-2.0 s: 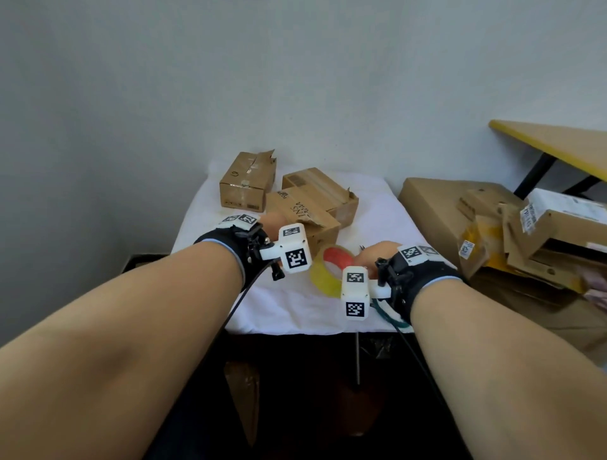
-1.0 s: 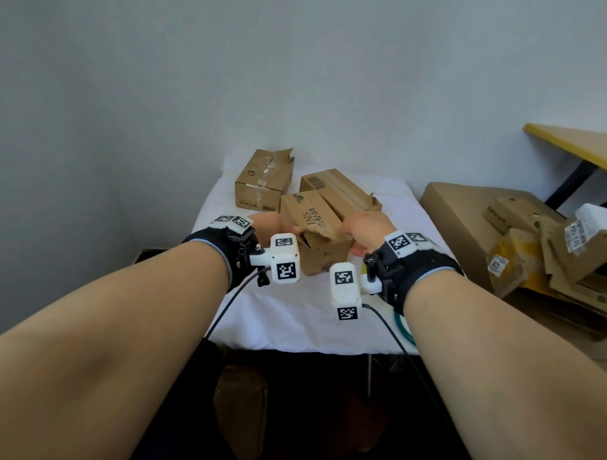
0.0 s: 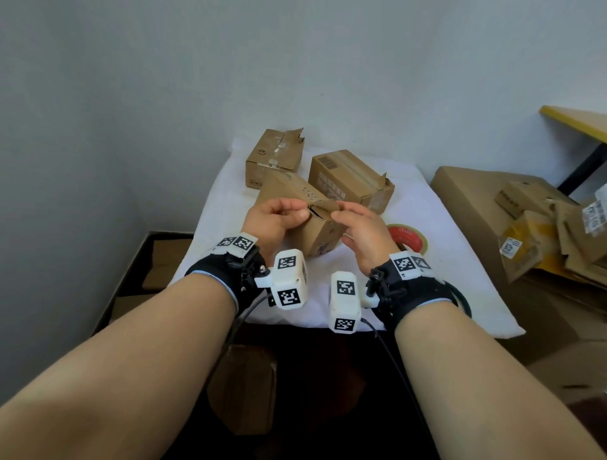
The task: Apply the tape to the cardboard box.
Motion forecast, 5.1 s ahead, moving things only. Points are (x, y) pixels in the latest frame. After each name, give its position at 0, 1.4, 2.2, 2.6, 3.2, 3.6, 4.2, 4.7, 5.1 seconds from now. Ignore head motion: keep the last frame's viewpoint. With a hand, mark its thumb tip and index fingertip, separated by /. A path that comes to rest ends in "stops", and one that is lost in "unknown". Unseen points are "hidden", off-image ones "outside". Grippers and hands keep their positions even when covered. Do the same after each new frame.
small cardboard box with black lettering: (300, 212) (316, 208) (308, 215) (306, 216) (305, 217) (301, 216) (299, 225) stops
left hand: (306, 215)/(304, 206) (316, 222)/(312, 218) (305, 230)/(307, 223) (300, 219)/(297, 215) (313, 229)/(305, 219) (308, 217)/(306, 200) (313, 220)/(302, 201) (305, 218)/(299, 202) (303, 219)/(300, 203)
right hand: (332, 216)/(330, 205) (325, 220)/(334, 209) (308, 220)/(318, 208) (318, 223)/(322, 215) (317, 219)/(323, 202) (316, 218)/(318, 205) (311, 219)/(315, 191) (316, 212)/(315, 195) (313, 220)/(316, 191)

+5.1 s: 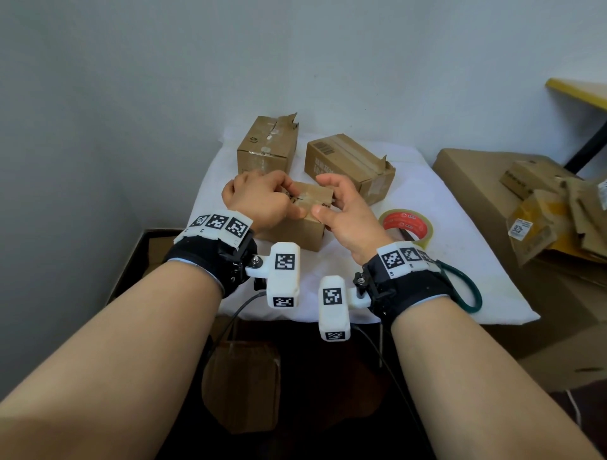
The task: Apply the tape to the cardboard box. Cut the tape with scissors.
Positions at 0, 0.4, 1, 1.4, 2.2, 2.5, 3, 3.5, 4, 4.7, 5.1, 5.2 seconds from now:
small cardboard box with black lettering: (297, 215) (297, 216) (297, 216) (297, 219) (290, 212) (286, 201) (289, 198) (288, 201) (291, 201) (292, 193) stops
yellow tape roll with red core: (406, 229) (406, 229) (406, 229) (406, 229) (406, 229) (406, 229) (406, 229) (398, 239) (394, 228) (352, 183) (341, 181) (342, 182)
left hand: (300, 208)/(296, 190) (300, 210)/(296, 191) (299, 209)/(295, 190) (299, 209)/(276, 174) (297, 205)/(269, 163) (275, 189)/(228, 171) (265, 183)/(267, 186) (273, 162)/(276, 172) (280, 164)/(282, 174) (341, 197)/(337, 153) (350, 210)/(343, 150) (349, 208)/(342, 148)
right hand: (311, 207)/(313, 177) (328, 192)/(321, 182) (310, 211)/(310, 186) (306, 207)/(306, 184) (310, 196)/(317, 181) (307, 199)/(320, 187) (341, 198)/(331, 205) (386, 211)/(388, 228) (389, 226)/(391, 225) (370, 153)/(353, 159) (381, 134)/(341, 160) (379, 136)/(342, 159)

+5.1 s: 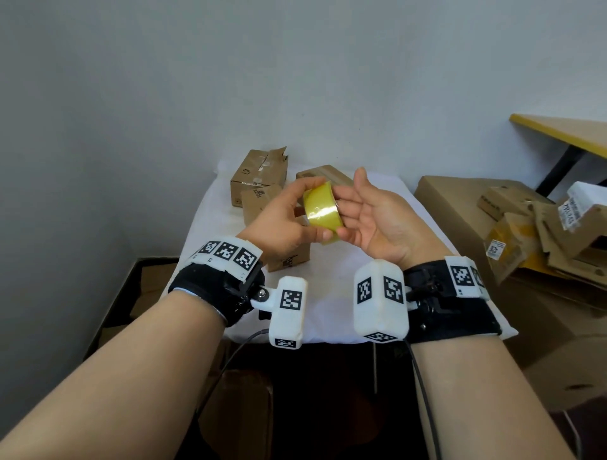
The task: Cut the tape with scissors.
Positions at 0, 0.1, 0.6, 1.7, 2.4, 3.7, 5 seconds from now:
left hand: (333, 235)/(325, 181) (332, 233)/(325, 180) (327, 212)/(326, 183) (333, 224)/(329, 181) (331, 227)/(315, 182) (326, 228)/(310, 190) (318, 203)/(319, 199)
right hand: (357, 168)/(324, 191) (355, 170)/(324, 189) (350, 178)/(327, 189) (335, 211)/(334, 214) (333, 213)/(331, 204) (333, 213)/(315, 200) (361, 180)/(350, 204)

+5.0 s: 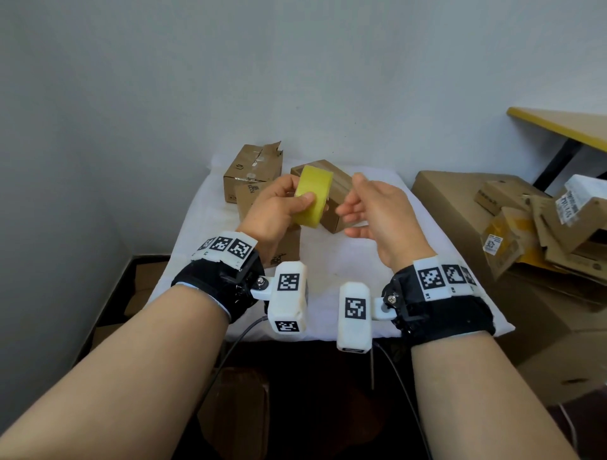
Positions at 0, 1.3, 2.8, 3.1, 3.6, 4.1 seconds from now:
yellow tape roll with red core: (312, 196) (323, 226) (319, 224) (318, 224) (320, 226) (327, 218)
left hand: (311, 198)/(312, 194) (317, 189)/(314, 210) (317, 187)/(312, 208) (314, 187)/(311, 207) (318, 188)/(313, 210) (310, 183)/(314, 190)
right hand: (355, 174)/(344, 198) (329, 219)/(322, 228) (322, 220)/(320, 227) (328, 223)/(315, 225) (334, 216)/(318, 225) (338, 216)/(332, 221)

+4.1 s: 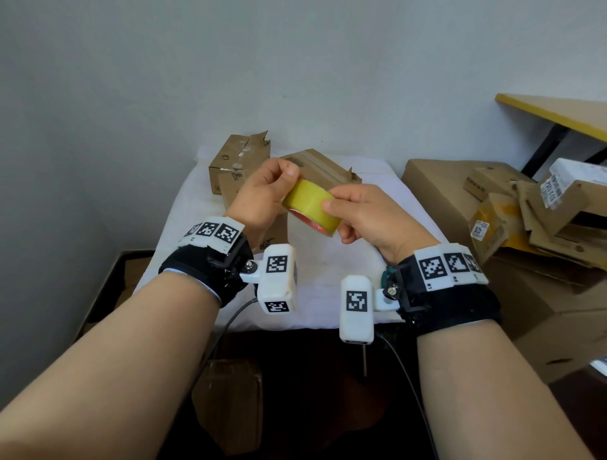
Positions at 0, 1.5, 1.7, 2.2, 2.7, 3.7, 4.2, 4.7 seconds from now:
yellow tape roll with red core: (312, 206) (333, 212) (344, 222) (340, 225) (333, 220) (349, 232) (332, 249) (326, 235)
scissors with teal handles: (386, 279) (386, 279) (386, 279) (386, 279) (386, 279) (386, 279) (399, 269) (402, 258)
left hand: (294, 170)/(298, 178) (314, 190)/(313, 195) (305, 177)/(301, 166) (326, 207)/(320, 204) (318, 196)/(316, 196) (333, 197)/(332, 199) (336, 220)/(331, 218) (330, 213)/(327, 209)
right hand: (323, 204)/(316, 209) (329, 196)/(334, 188) (342, 198)/(346, 197) (341, 192)/(339, 197) (335, 200)/(335, 186) (354, 202)/(362, 191) (398, 285)/(417, 273) (416, 274)/(424, 277)

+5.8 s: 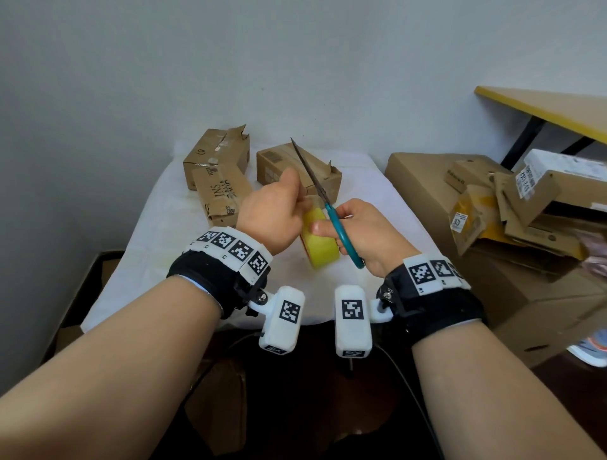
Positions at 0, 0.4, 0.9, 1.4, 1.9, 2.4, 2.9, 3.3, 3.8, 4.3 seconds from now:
yellow tape roll with red core: (320, 237) (313, 239) (293, 242) (272, 230) (280, 243) (275, 245) (272, 247) (268, 245) (266, 244) (280, 244)
scissors with teal handles: (328, 207) (327, 210) (354, 228) (351, 230) (335, 232) (332, 233) (329, 237) (333, 233) (360, 245) (365, 280)
left hand: (308, 196)/(297, 193) (306, 198)/(292, 193) (296, 201)/(286, 196) (277, 193)/(272, 190) (289, 203)/(284, 201) (284, 198)/(275, 197) (280, 196)/(273, 195) (276, 191)/(268, 192) (270, 179)/(272, 184) (258, 164)/(281, 187)
right hand: (309, 226)/(328, 219) (306, 229)/(325, 225) (337, 229)/(353, 248) (330, 255)/(354, 233) (315, 260)/(344, 225) (311, 259)/(348, 242) (306, 258)/(357, 247) (311, 265)/(344, 235) (361, 256)/(381, 254) (289, 234)/(297, 243)

